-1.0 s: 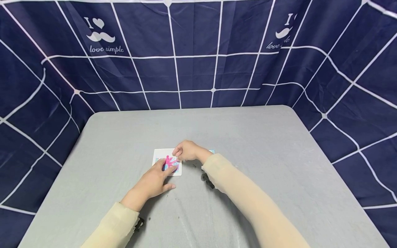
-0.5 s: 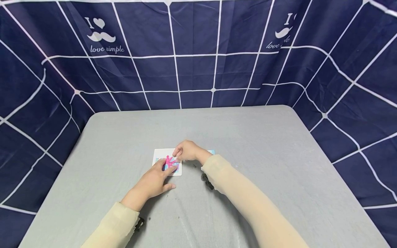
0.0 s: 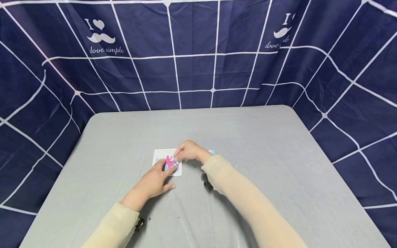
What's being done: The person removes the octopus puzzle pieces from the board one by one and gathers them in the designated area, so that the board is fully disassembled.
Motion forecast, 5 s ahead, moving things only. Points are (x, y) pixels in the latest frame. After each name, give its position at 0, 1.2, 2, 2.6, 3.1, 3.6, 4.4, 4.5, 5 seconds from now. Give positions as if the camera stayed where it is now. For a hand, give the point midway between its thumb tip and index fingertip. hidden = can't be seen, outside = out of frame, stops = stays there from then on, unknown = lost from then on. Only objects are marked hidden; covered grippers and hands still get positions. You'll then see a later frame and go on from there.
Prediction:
blue puzzle piece with pink tentacle: (174, 161) (189, 157) (206, 164) (210, 165) stops
right hand: (180, 160) (196, 156) (214, 163) (218, 165) (220, 164) (221, 162) (204, 158) (201, 157) (185, 154)

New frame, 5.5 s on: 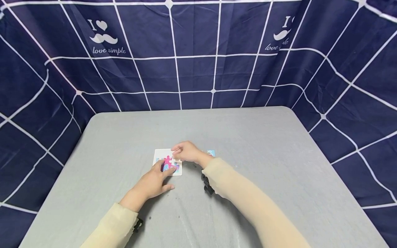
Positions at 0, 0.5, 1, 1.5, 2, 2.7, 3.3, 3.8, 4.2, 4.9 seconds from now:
bright pink octopus puzzle piece: (168, 161) (168, 161) (167, 161) (167, 160) (167, 160) (174, 155) (182, 156) (189, 160) (195, 163) (198, 165)
right hand: (177, 155) (175, 157) (174, 158) (173, 158) (173, 160) (180, 155) (188, 156) (196, 160) (202, 163) (205, 166)

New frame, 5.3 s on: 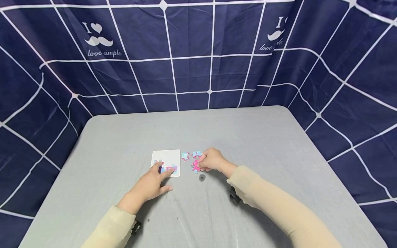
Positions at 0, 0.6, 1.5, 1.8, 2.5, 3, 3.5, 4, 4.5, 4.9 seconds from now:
right hand: (205, 166) (205, 165) (195, 160) (189, 159) (177, 156) (169, 157) (167, 159) (167, 160) (165, 162) (165, 163)

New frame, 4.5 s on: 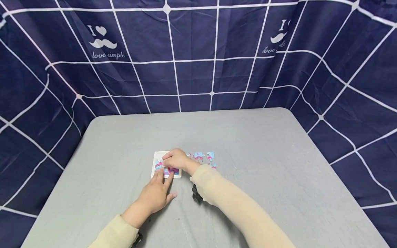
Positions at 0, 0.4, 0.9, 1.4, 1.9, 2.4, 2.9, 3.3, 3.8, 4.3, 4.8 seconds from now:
light blue and pink edge puzzle piece: (159, 164) (159, 164) (162, 160) (172, 157) (179, 160) (185, 164) (186, 167) stops
right hand: (168, 163) (167, 164) (170, 160) (180, 156) (187, 158) (193, 163) (195, 168) (195, 168) (196, 165) (189, 164) (181, 165)

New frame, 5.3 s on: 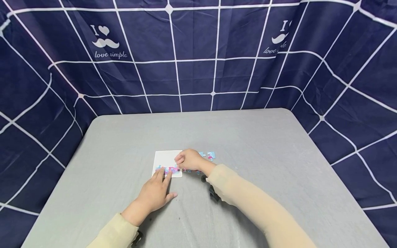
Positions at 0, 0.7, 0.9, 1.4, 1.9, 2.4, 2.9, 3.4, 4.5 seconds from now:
purple and blue corner puzzle piece: (176, 169) (176, 170) (176, 170) (176, 170) (175, 170) (175, 170) (175, 169) (178, 168) (199, 171)
right hand: (181, 165) (181, 168) (181, 168) (181, 168) (181, 168) (181, 168) (181, 168) (184, 165) (205, 169)

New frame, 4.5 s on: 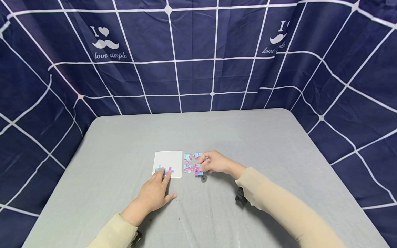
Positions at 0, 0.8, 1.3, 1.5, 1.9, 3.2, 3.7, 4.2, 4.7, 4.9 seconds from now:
purple and blue corner puzzle piece: (199, 171) (208, 178) (212, 181) (213, 181) (213, 181) (213, 182) (213, 182) hidden hidden hidden
right hand: (205, 169) (216, 175) (220, 179) (221, 179) (222, 179) (201, 167) (184, 166) (177, 168) stops

